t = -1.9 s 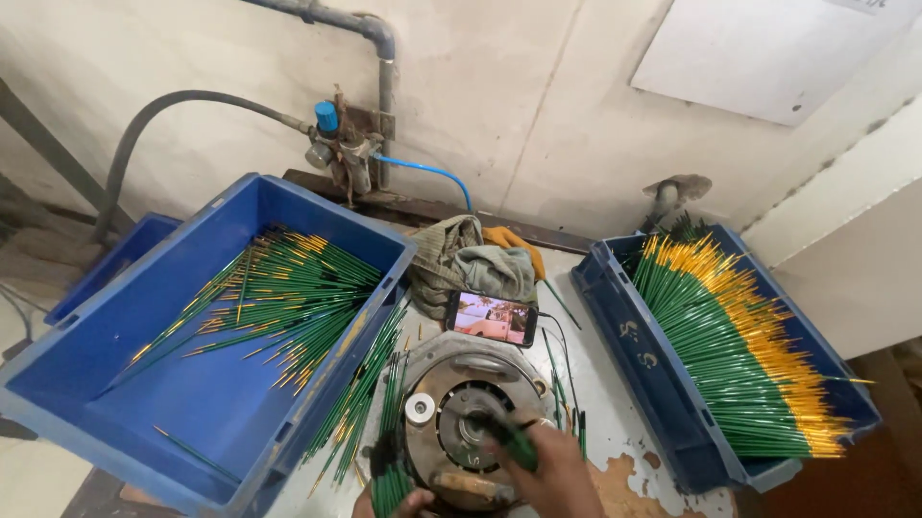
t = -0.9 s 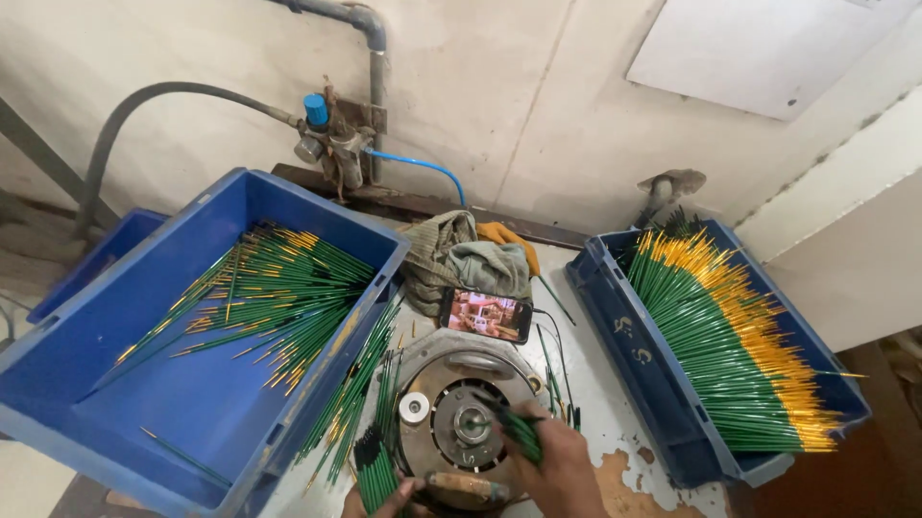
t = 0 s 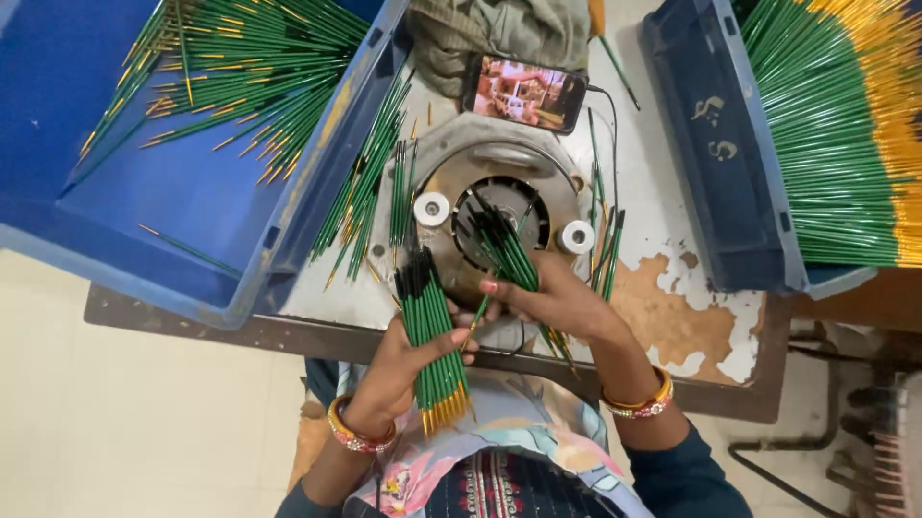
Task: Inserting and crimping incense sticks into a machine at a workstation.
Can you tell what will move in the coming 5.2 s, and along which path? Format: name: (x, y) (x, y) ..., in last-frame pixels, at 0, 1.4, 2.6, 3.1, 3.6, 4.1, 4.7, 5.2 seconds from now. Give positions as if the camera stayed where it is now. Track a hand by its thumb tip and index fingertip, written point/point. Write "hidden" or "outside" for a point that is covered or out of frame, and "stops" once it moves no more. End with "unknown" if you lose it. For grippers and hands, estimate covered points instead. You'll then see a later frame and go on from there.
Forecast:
bundle of green sticks with gold and black ends: (432, 340) (372, 348) (291, 181) (122, 44) (225, 27) (270, 64) (207, 96) (166, 109)
small bundle of green sticks with gold and black ends: (514, 269) (475, 355) hidden hidden hidden hidden hidden hidden
left hand: (457, 333)/(453, 313) (383, 355)/(386, 337) (335, 155)/(306, 123) (143, 23)/outside (261, 52)/outside (268, 98)/(246, 0) (268, 71)/(269, 40) (225, 100)/(213, 66)
right hand: (483, 293)/(491, 299) (450, 388)/(449, 387) (853, 146)/(847, 146) unknown

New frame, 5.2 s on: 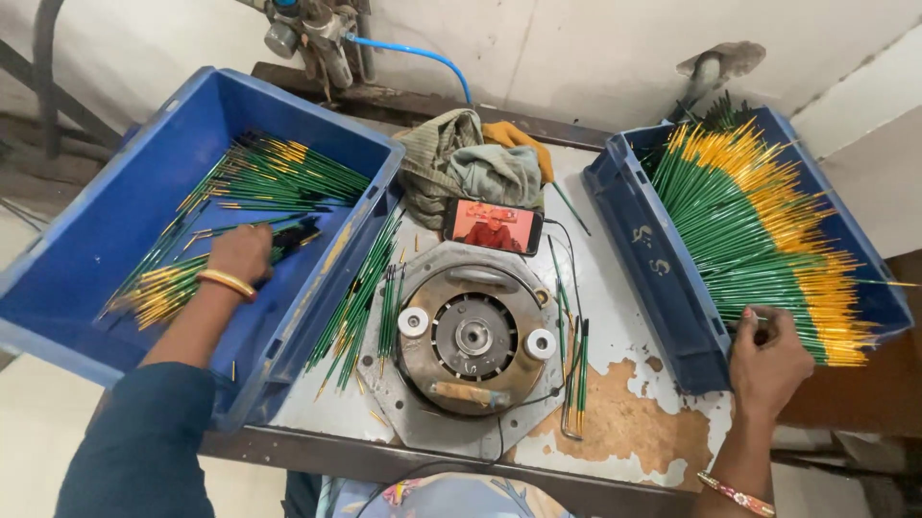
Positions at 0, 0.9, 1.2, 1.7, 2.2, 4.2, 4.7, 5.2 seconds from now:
bundle of green sticks with gold and black ends: (216, 269) (241, 291) (182, 268) (238, 300) (208, 308) hidden hidden (448, 455)
left hand: (263, 259)/(258, 236) (269, 287)/(248, 259) (221, 262)/(193, 233) (260, 284)/(248, 277) (208, 270)/(174, 244) unknown
right hand: (746, 311)/(751, 316) (752, 293)/(755, 289) (746, 299)/(748, 299) (743, 308)/(745, 308) (749, 297)/(757, 292) (420, 386)/(415, 380) (421, 401)/(404, 382) (420, 397)/(410, 376)

